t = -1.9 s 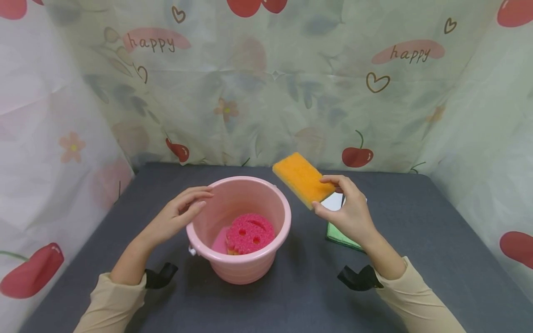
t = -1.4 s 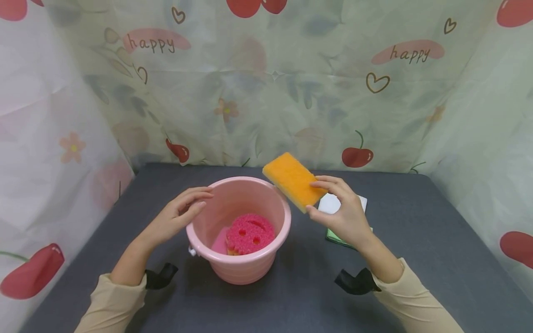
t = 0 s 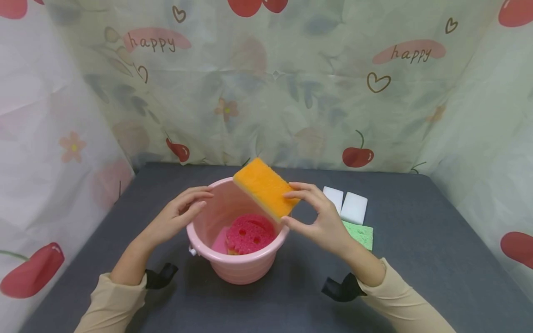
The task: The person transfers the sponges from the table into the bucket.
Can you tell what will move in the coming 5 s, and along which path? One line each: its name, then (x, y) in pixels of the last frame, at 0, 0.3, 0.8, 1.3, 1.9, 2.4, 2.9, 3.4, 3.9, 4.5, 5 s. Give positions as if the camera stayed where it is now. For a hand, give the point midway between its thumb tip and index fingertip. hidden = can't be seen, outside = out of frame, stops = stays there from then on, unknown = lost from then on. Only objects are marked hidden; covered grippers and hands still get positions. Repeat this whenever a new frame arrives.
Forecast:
orange sponge: (266, 189) (261, 192) (255, 199) (254, 204) (251, 206) (249, 205) (248, 221) stops
right hand: (283, 207) (279, 210) (273, 215) (270, 216) (265, 214) (263, 212) (262, 213) (272, 206) (289, 203) (311, 205) (328, 213)

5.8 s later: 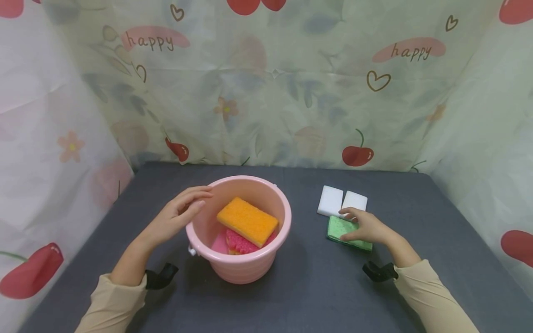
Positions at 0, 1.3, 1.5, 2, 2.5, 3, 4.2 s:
green sponge: (348, 233) (348, 232) (346, 229) (341, 223) (335, 213) (331, 204) (326, 194)
right hand: (336, 224) (339, 226) (338, 224) (335, 218) (332, 209) (329, 203) (323, 193)

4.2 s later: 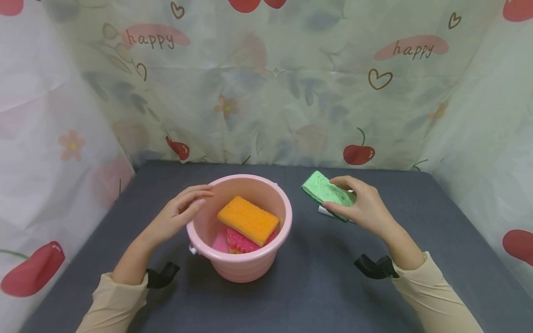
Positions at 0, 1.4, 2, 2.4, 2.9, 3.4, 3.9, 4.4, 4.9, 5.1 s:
green sponge: (328, 195) (297, 192) (282, 194) (275, 198) (264, 203) (250, 209) (242, 214) (237, 216) (233, 216) (231, 217)
right hand: (324, 193) (295, 192) (281, 195) (273, 199) (263, 203) (251, 210) (243, 213) (238, 216) (233, 216) (231, 214)

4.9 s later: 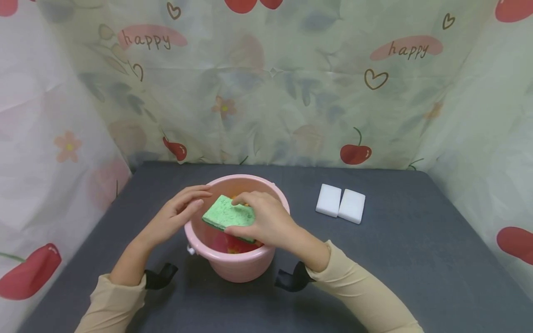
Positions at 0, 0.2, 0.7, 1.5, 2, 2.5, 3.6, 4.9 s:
green sponge: (231, 216) (229, 217) (217, 237) stops
right hand: (231, 216) (229, 215) (221, 218) (253, 202) (299, 187) (331, 183) (351, 202) (352, 205)

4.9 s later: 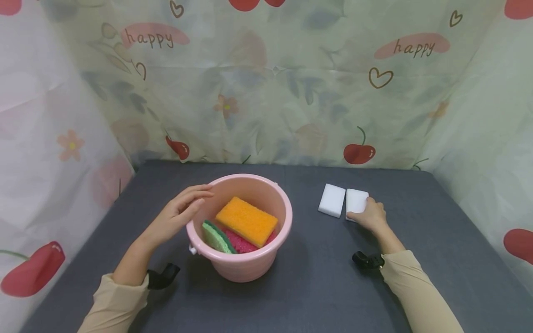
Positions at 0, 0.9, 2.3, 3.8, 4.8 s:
white sponge: (356, 204) (359, 192) (345, 183) (326, 177) (301, 181)
right hand: (355, 205) (358, 195) (344, 187) (328, 186) (307, 192)

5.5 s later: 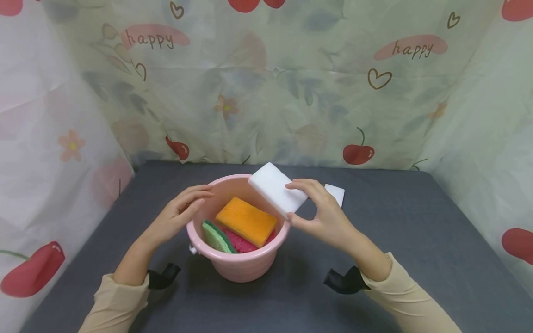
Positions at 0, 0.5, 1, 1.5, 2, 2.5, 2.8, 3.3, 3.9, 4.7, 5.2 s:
white sponge: (277, 190) (266, 193) (256, 196) (252, 199) (251, 201) (252, 212) stops
right hand: (287, 201) (277, 205) (268, 206) (264, 207) (262, 207) (261, 208) (267, 204) (287, 194) (311, 188) (330, 190) (330, 195)

